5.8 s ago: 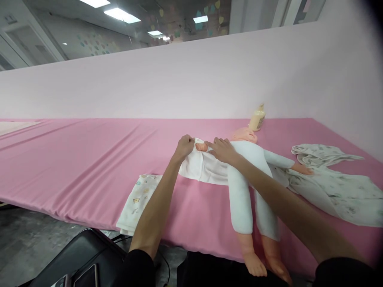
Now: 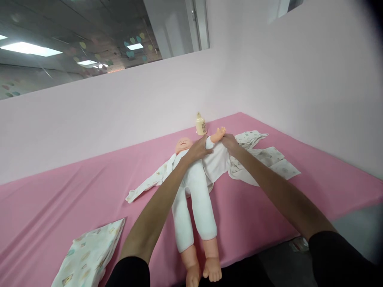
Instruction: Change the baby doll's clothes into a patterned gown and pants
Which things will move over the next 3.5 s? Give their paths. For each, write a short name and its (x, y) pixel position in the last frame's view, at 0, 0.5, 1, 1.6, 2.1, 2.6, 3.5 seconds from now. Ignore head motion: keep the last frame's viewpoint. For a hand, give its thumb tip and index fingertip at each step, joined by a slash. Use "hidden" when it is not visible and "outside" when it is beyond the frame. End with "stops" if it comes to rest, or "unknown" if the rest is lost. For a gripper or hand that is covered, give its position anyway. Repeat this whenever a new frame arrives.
white gown with colorful print: (213, 164) (212, 166) (213, 172) (214, 169) (213, 172) (215, 169) (216, 169)
left hand: (211, 151)/(210, 142) (208, 153)/(204, 147) stops
right hand: (216, 138)/(217, 139) (220, 132)/(222, 133) (215, 166)/(217, 164) (220, 142)/(224, 142) (225, 158)/(219, 155) (225, 147)/(225, 146) (232, 141)/(228, 130)

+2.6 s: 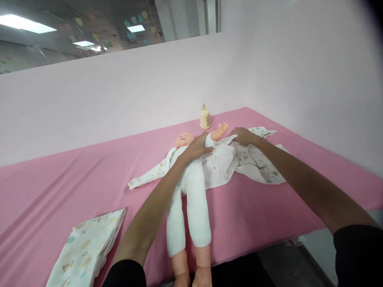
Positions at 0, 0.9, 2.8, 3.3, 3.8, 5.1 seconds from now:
left hand: (212, 148)/(210, 143) (213, 150)/(210, 143) (230, 144)/(227, 138) (224, 151)/(219, 148) (223, 155)/(220, 152) (213, 151)/(214, 150)
right hand: (230, 142)/(230, 141) (237, 136)/(233, 125) unknown

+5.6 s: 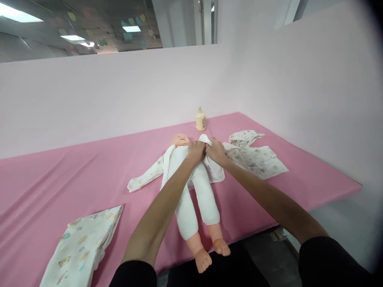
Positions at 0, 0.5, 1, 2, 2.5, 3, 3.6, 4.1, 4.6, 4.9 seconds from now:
white gown with colorful print: (213, 167) (211, 167) (211, 167) (167, 170) (170, 174) (172, 173) (173, 177) (184, 175) (184, 170) (183, 167)
right hand: (209, 144)/(208, 145) (207, 151)/(208, 153) (206, 155)/(206, 155) (189, 171)/(194, 170) (195, 149)/(201, 150) (188, 143)/(188, 146) (201, 164)/(209, 160) (181, 158)/(183, 157) (196, 178)/(198, 183) (183, 173)/(183, 175)

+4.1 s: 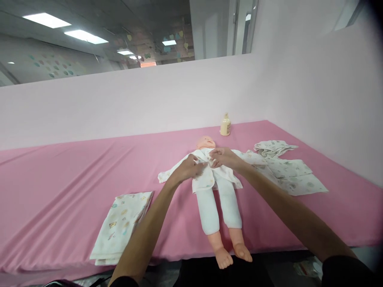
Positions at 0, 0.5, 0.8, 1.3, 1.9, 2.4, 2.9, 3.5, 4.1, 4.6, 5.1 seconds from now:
white gown with colorful print: (209, 174) (209, 169) (208, 167) (206, 170) (204, 172) (202, 171) (203, 172) (199, 172) (200, 171) (202, 171) (206, 169)
right hand: (209, 157)/(210, 157) (221, 178)/(223, 183) (210, 171)/(209, 173) (209, 154)/(210, 155) (215, 152)/(215, 154) (217, 153)/(218, 157) (212, 151)/(215, 154) (214, 151)/(215, 152) (215, 152)/(214, 151) (218, 153)/(220, 152) (211, 147)/(210, 149)

